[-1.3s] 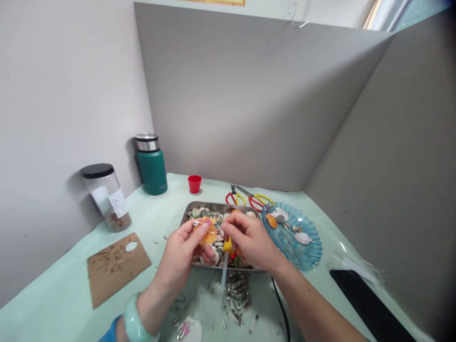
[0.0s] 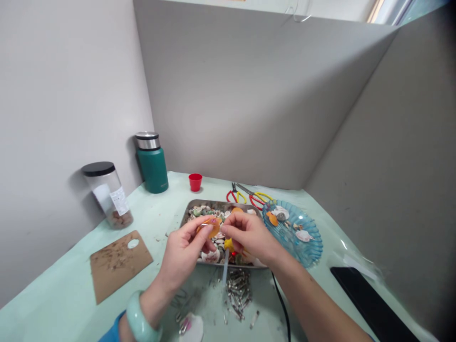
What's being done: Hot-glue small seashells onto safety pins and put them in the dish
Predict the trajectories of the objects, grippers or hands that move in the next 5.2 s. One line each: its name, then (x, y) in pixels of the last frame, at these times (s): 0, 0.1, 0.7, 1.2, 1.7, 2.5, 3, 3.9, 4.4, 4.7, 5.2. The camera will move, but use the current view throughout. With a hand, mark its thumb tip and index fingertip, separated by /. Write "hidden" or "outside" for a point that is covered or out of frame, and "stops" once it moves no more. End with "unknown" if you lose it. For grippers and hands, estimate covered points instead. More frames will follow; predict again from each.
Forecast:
orange seashell with safety pin: (213, 228) (213, 228) (214, 229) (212, 231) (213, 232) (201, 224) (203, 222) (203, 218) stops
yellow hot glue gun: (229, 245) (229, 245) (229, 245) (229, 245) (229, 245) (234, 237) (264, 195) (246, 216) stops
left hand: (212, 226)/(214, 218) (212, 226)/(214, 218) (211, 226)/(215, 219) (211, 225)/(215, 221) (210, 224)/(215, 221) (201, 216)/(205, 218) (201, 216)/(205, 215) (201, 216)/(205, 212) stops
right hand: (222, 228)/(227, 232) (222, 227)/(227, 232) (222, 227)/(226, 233) (221, 228)/(225, 234) (219, 228)/(224, 235) (247, 247)/(244, 237) (254, 212)/(246, 209) (237, 233)/(241, 244) stops

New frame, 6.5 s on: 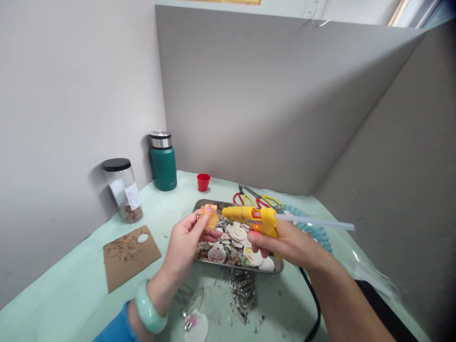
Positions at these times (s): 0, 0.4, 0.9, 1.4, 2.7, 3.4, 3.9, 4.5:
orange seashell with safety pin: (211, 217) (214, 221) (214, 223) (208, 214) (218, 222) (219, 228) stops
yellow hot glue gun: (257, 219) (250, 218) (246, 219) (249, 218) (240, 243) stops
left hand: (211, 216)/(214, 211) (213, 219)/(218, 215) (214, 220)/(219, 216) (207, 214)/(211, 214) (218, 223)/(220, 215) (218, 222)/(223, 220) stops
right hand: (248, 236)/(253, 246) (241, 238)/(237, 241) (238, 239)/(234, 239) (247, 231)/(254, 230) (233, 222)/(231, 230) (230, 226)/(235, 238) (229, 223)/(230, 230) (228, 224)/(231, 231)

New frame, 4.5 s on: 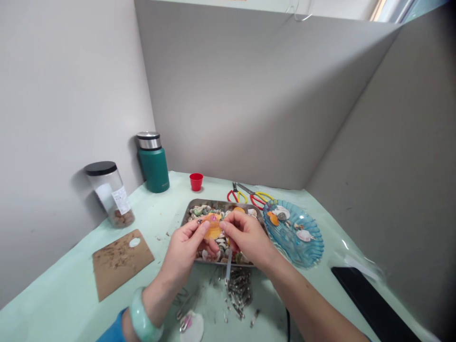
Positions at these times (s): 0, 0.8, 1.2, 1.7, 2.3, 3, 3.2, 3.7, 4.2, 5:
orange seashell with safety pin: (212, 228) (211, 223) (214, 219) (214, 219) (213, 222) (213, 225) (213, 223) (213, 224) (216, 234) (217, 231)
left hand: (209, 222)/(217, 221) (210, 222)/(208, 211) (212, 223)/(206, 216) (202, 219)/(202, 219) (207, 221)/(210, 216) (206, 221)/(209, 217) (205, 219)/(206, 212) (208, 222)/(207, 220) (214, 229)/(213, 217) (214, 227)/(213, 237)
right hand: (221, 223)/(225, 230) (220, 227)/(221, 232) (227, 223)/(227, 228) (228, 223)/(228, 228) (222, 224)/(219, 223) (224, 222)/(217, 223) (224, 222)/(216, 222) (220, 231)/(215, 225) (212, 255)/(208, 233) (217, 249)/(212, 220)

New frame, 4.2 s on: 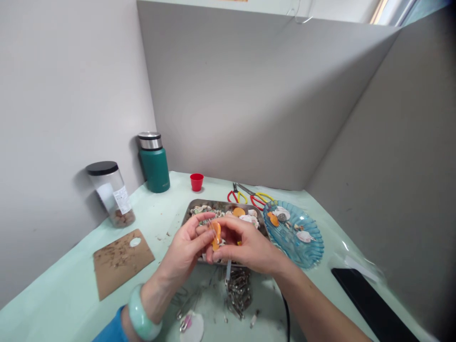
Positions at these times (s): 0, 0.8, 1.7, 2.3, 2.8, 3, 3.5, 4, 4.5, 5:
orange seashell with safety pin: (216, 234) (217, 231) (221, 231) (223, 224) (223, 220) (221, 220) (216, 218) (216, 225) stops
left hand: (214, 229)/(213, 217) (215, 227)/(213, 237) (209, 237)/(225, 220) (211, 238)/(227, 222) (216, 237)/(220, 229) (214, 234)/(218, 231) (210, 225)/(210, 225) (213, 227)/(212, 222) (210, 224)/(210, 220) (209, 223)/(210, 217)
right hand: (212, 254)/(208, 233) (217, 249)/(213, 220) (218, 251)/(215, 222) (218, 241)/(218, 226) (216, 232)/(221, 225) (215, 235)/(217, 227) (222, 227)/(221, 217) (217, 233)/(215, 232) (219, 234)/(218, 233) (223, 231)/(220, 233)

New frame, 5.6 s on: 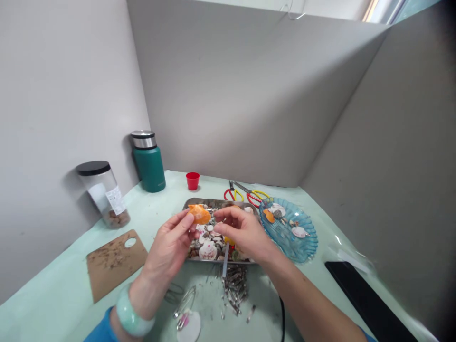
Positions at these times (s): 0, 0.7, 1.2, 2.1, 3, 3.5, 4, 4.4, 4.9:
orange seashell with safety pin: (199, 214) (208, 217) (210, 223) (215, 224) (213, 224) (213, 226) (212, 225) stops
left hand: (191, 215)/(192, 211) (203, 221)/(208, 222) (210, 227)/(212, 223) (212, 231)/(212, 224) (212, 228)/(209, 221) (212, 230)/(212, 227) (210, 228)/(211, 225) stops
right hand: (214, 227)/(214, 218) (216, 222)/(217, 220) (217, 224)/(216, 220) (219, 230)/(218, 230) (218, 230)/(220, 228) (217, 232)/(219, 230) (219, 230)/(221, 228) (220, 228)/(220, 229) (217, 227)/(218, 230)

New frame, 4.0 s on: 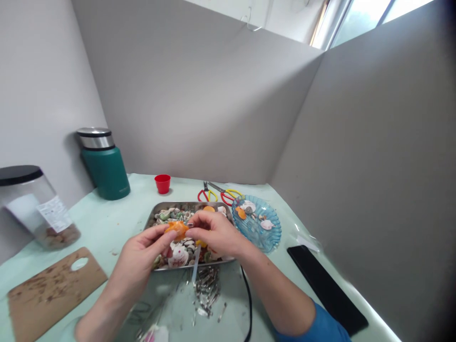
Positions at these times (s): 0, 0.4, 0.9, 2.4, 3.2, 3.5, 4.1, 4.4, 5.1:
orange seashell with safety pin: (177, 230) (177, 229) (178, 229) (180, 231) (265, 201) (263, 208) (263, 213) stops
left hand: (177, 233)/(180, 230) (176, 232)/(179, 228) (176, 231)/(180, 227) (181, 235)/(185, 232) (175, 230)/(174, 226) (175, 231)/(174, 229) (155, 223)/(160, 234) (144, 220)/(147, 238) (162, 244)/(177, 232)
right hand: (187, 234)/(190, 232) (189, 231)/(188, 233) (185, 231)/(186, 234) (185, 231)/(184, 232) (266, 195)/(268, 196) (265, 202)/(267, 200) (258, 186)/(255, 187) (217, 215)/(214, 220) (219, 216)/(215, 222)

